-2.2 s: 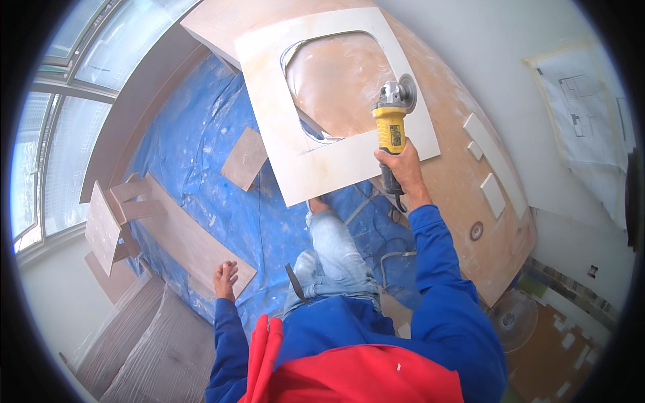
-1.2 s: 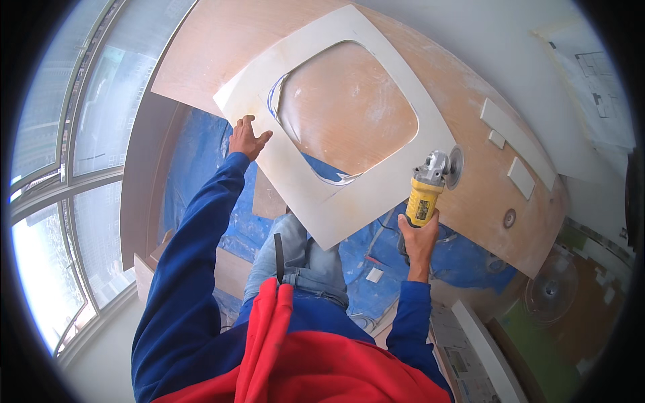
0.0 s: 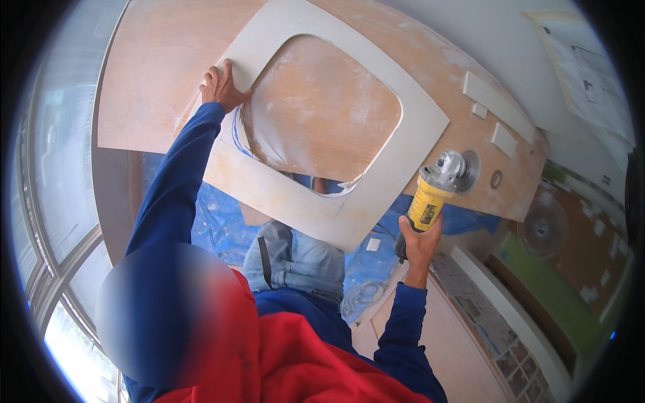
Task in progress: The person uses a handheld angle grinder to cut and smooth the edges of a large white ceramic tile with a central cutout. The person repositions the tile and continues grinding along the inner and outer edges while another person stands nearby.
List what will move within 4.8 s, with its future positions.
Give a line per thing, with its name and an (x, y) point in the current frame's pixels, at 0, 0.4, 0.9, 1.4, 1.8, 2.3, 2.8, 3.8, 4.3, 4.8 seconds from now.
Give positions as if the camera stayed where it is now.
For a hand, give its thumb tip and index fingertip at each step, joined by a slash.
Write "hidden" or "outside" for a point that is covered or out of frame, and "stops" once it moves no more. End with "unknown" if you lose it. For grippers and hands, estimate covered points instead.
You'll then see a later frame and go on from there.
yellow angle grinder: (429, 201) (427, 200) (429, 194) (422, 198) (395, 210) (394, 218) (387, 205) (373, 166) stops
large white tile with cutout: (314, 121) (305, 119) (293, 113) (289, 119) (288, 116) (287, 113) (306, 114) (335, 129) stops
left hand: (249, 93)/(227, 61) (227, 109)/(197, 84) (210, 121)/(173, 104) (194, 171)/(165, 174) (194, 167)/(177, 173) (197, 168)/(179, 176) (226, 184)/(214, 194) (373, 166)/(359, 157) (373, 163)/(366, 155) (373, 161)/(365, 153)
right hand: (402, 219)/(425, 208) (402, 219)/(424, 206) (403, 219)/(425, 202) (397, 221)/(416, 203) (375, 231)/(393, 215) (377, 237)/(393, 223) (372, 226)/(389, 211) (363, 193)/(379, 183) stops

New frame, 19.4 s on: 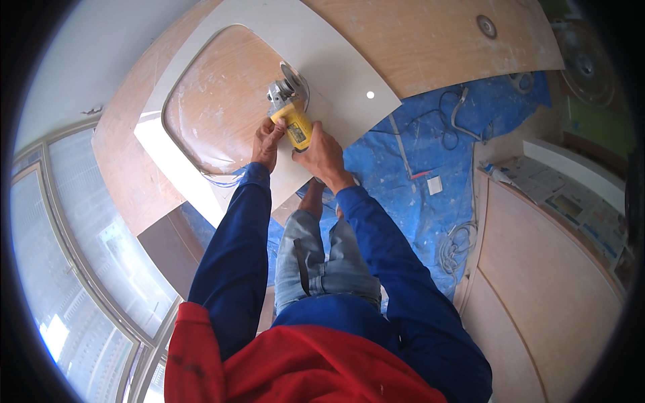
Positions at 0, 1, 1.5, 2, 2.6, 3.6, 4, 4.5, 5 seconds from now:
yellow angle grinder: (291, 120) (293, 123) (363, 123) (410, 90) (397, 41) outside (253, 33) (255, 39) (248, 41)
large white tile with cutout: (249, 109) (249, 109) (249, 109) (249, 109) (249, 109) (249, 101) (255, 107) (256, 120) (253, 119)
small white tile offcut: hidden (254, 69) (254, 69) (268, 79) (308, 182) (370, 176) stops
left hand: (281, 120)/(286, 117) (277, 134)/(280, 128) (275, 133)/(257, 127) (297, 79)/(285, 66) (314, 176)/(303, 173) (338, 130)/(342, 126) (342, 144)/(345, 138) (330, 177)/(342, 162) (325, 186)/(342, 174)
right hand: (298, 154)/(314, 132) (300, 157)/(316, 134) (362, 157)/(379, 132) (410, 123)/(422, 95) (409, 72)/(414, 47) (375, 11)/outside (304, 50)/(282, 27) (298, 48)/(275, 31) (290, 44)/(270, 32)

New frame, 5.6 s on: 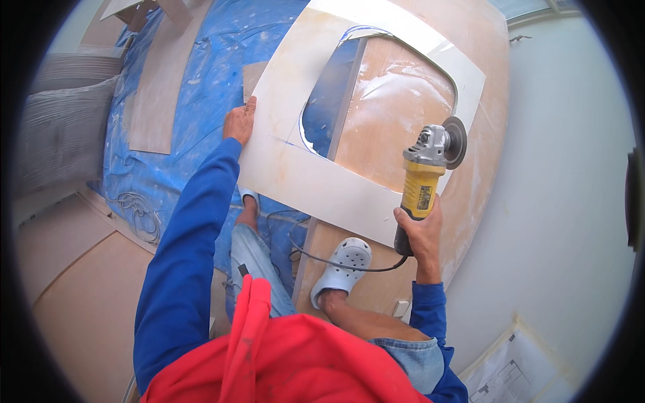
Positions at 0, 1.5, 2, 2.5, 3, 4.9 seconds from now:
yellow angle grinder: (421, 181) (422, 180) (412, 177) (409, 172) (395, 163) (334, 108)
large white tile with cutout: (363, 119) (389, 128) (409, 146) stops
left hand: (254, 97)/(248, 118) (294, 62)/(283, 87) (384, 178)/(378, 176) (424, 198)/(418, 180) (413, 179)/(398, 172) (343, 110)/(339, 105)
right hand: (396, 209)/(415, 198) (403, 213)/(416, 192) (399, 212)/(398, 193) (393, 214)/(402, 189) (378, 199)/(386, 177) (301, 119)/(323, 135)

